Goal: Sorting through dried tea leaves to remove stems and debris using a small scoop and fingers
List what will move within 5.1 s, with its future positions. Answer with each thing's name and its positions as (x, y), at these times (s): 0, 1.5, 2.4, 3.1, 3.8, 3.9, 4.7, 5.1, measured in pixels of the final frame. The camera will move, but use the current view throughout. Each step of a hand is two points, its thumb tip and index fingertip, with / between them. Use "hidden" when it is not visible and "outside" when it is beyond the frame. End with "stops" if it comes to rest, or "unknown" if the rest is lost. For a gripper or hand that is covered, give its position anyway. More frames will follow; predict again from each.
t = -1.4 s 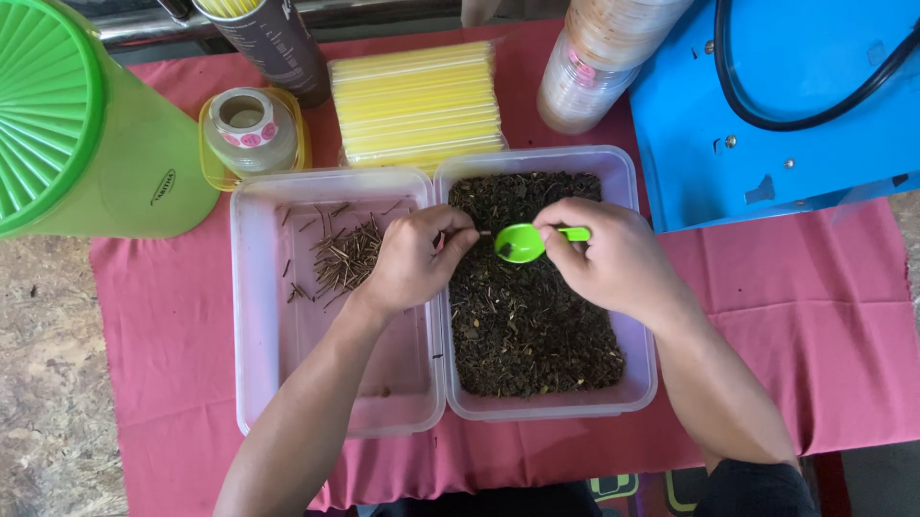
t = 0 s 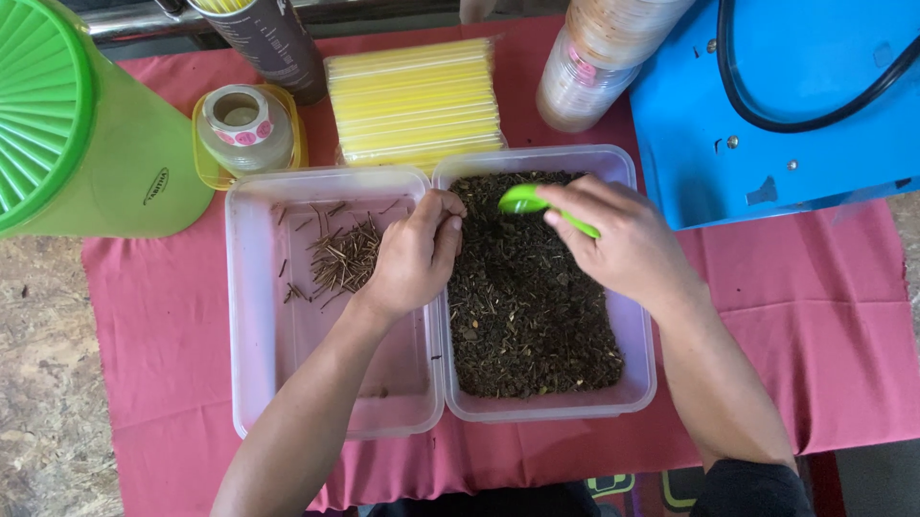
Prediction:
small green plastic scoop: (538, 203) (543, 252) (523, 287) (530, 303) (528, 279) (537, 262) (553, 244) (547, 248)
short brown tea stem: hidden hidden hidden hidden (499, 294) (502, 274) (515, 252) (513, 259)
left hand: (453, 223)/(460, 213) (455, 227)/(460, 218) (455, 229)/(463, 209) (448, 225)/(462, 204) (451, 226)/(449, 196) (455, 222)/(450, 204) (499, 253)/(502, 249) (505, 259)/(512, 252)
right hand: (551, 213)/(534, 193) (556, 255)/(531, 249) (537, 287)/(521, 291) (544, 279)/(558, 306) (541, 250)/(538, 272) (555, 239)/(549, 251) (574, 226)/(563, 233) (564, 230)/(555, 237)

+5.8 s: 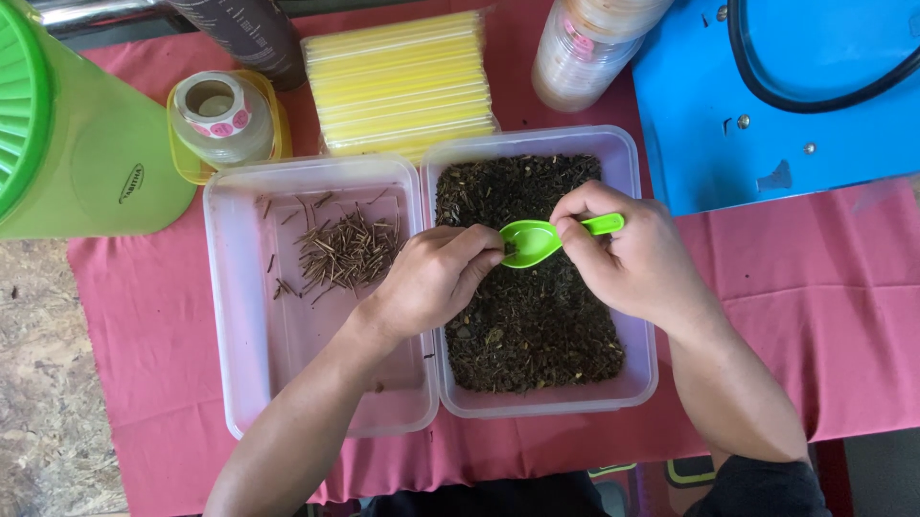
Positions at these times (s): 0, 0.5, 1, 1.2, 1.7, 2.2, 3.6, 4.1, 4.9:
small green plastic scoop: (545, 238) (543, 238) (541, 239) (546, 235) (545, 234) (546, 237) (583, 218) (559, 224) (571, 221)
left hand: (497, 252)/(501, 251) (504, 260)/(505, 254) (504, 262)/(504, 260) (503, 256)/(508, 255) (497, 249)/(510, 249) (437, 241)/(447, 239) (471, 223)/(463, 234) (459, 206)/(464, 213) (458, 211)/(462, 196)
right hand: (567, 220)/(554, 226) (565, 223)/(552, 226) (561, 221)/(553, 227) (567, 218)/(556, 224) (568, 216)/(556, 222) (573, 218)/(560, 218) (604, 202)/(611, 214) (573, 208)/(582, 218) (586, 202)/(589, 218)

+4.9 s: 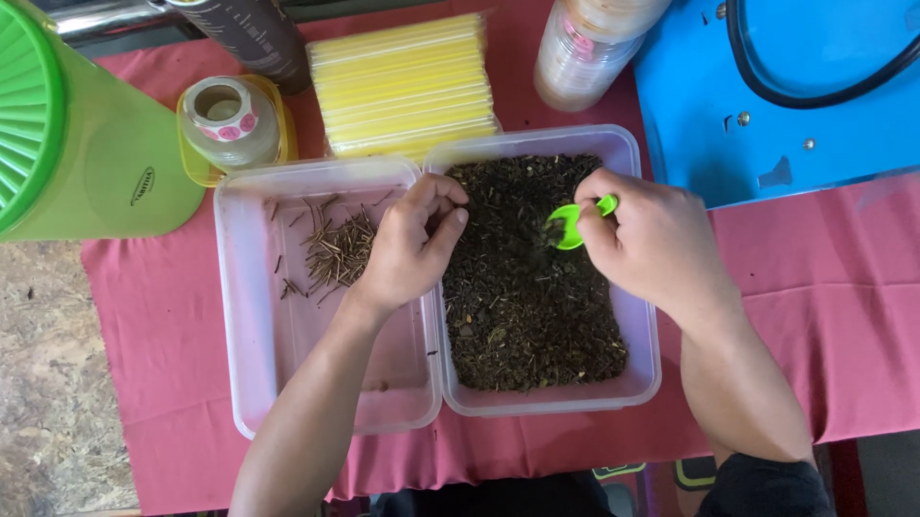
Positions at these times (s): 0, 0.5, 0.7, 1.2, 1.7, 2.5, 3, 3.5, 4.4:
small green plastic scoop: (572, 223) (558, 231) (563, 236) (550, 245) (548, 226) (563, 209) (555, 223) (548, 230) (525, 242)
left hand: (461, 213)/(465, 198) (459, 215)/(460, 193) (458, 214)/(462, 198) (463, 218)/(470, 210) (472, 221)/(481, 220) (477, 228)/(485, 233) (478, 229)/(484, 228) (475, 229)/(484, 230) (487, 248)/(482, 249)
right hand: (587, 204)/(590, 219) (542, 222)/(544, 241) (571, 212)/(571, 222) (547, 226)/(546, 245) (562, 209)/(548, 210) (578, 187)/(571, 201) (570, 202)/(569, 211) (560, 207)/(554, 215) (540, 220)/(524, 226)

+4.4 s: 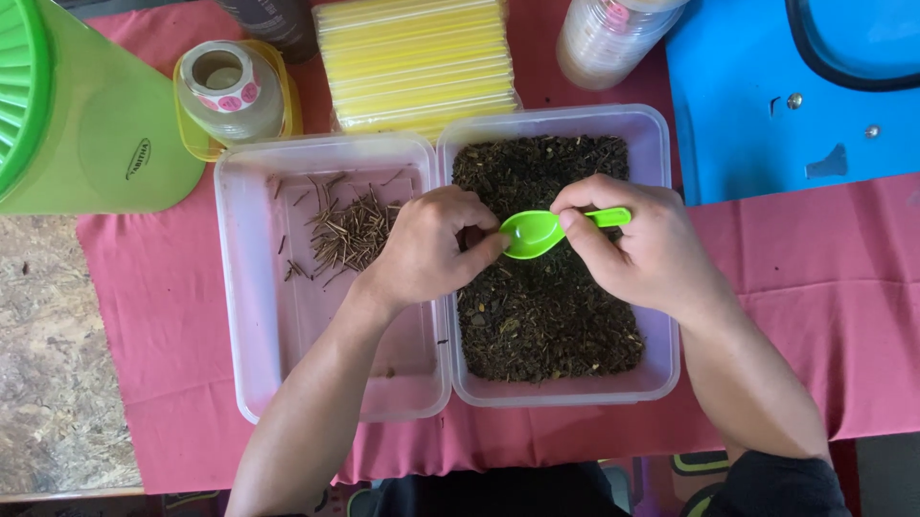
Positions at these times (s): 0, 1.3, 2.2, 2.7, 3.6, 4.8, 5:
small green plastic scoop: (548, 230) (545, 246) (534, 186) (551, 173) (533, 175) (561, 156) (537, 194)
left hand: (504, 234)/(498, 235) (478, 195)/(482, 214) (472, 186)/(486, 191) (477, 189)/(488, 191) (470, 190)/(480, 191) stops
right hand: (566, 206)/(547, 212) (568, 239)/(563, 261) (558, 211)/(534, 190) (578, 201)/(548, 171) (558, 201)/(530, 177) (582, 186)/(563, 150) (557, 221)/(525, 194)

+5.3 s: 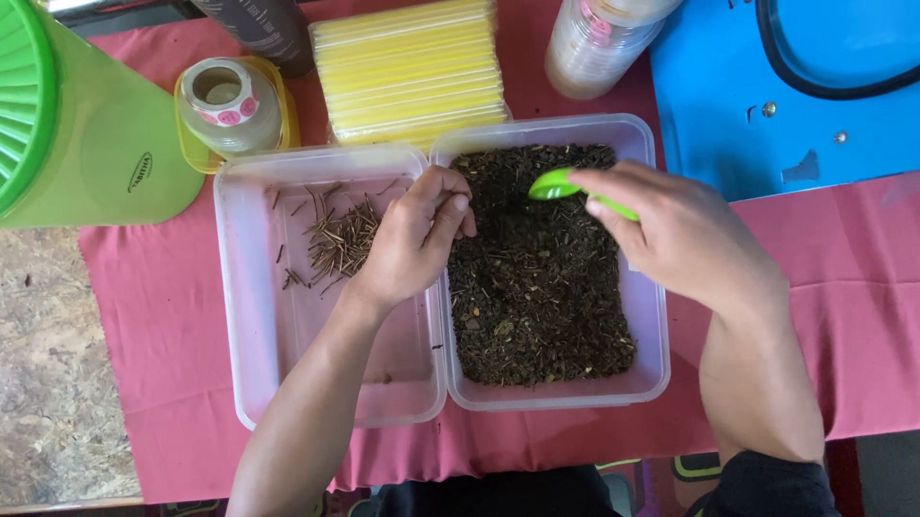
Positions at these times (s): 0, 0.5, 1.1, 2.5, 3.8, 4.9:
small green plastic scoop: (565, 184) (569, 171) (609, 145) (561, 223) (550, 221) (572, 221)
left hand: (462, 200)/(467, 200) (462, 197)/(471, 200) (459, 199)/(467, 199) (456, 198)/(468, 197) (446, 188)/(461, 195) (451, 192)/(456, 199)
right hand: (598, 214)/(565, 178) (592, 202)/(564, 179) (619, 182)/(607, 147) (579, 225)/(563, 223) (574, 212)/(559, 219) (596, 223)/(583, 208)

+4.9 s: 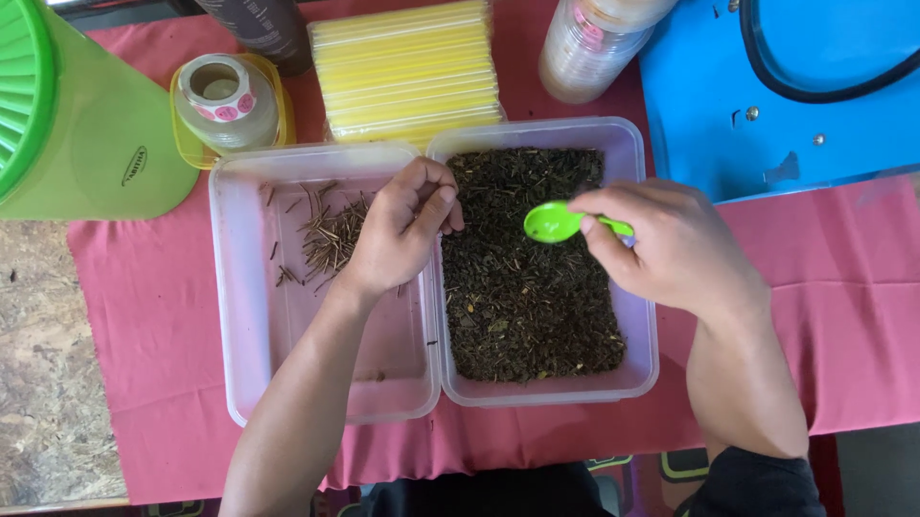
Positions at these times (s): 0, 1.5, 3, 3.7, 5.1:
small green plastic scoop: (565, 221) (548, 233) (542, 232) (550, 234) (554, 234)
left hand: (447, 191)/(452, 198) (478, 218)/(488, 216) (489, 236)/(495, 231) (497, 224)/(496, 221) (485, 214)/(493, 210)
right hand: (589, 223)/(576, 209) (573, 221)/(557, 226) (570, 218)/(551, 222) (578, 218)/(558, 223) (568, 224)/(579, 239)

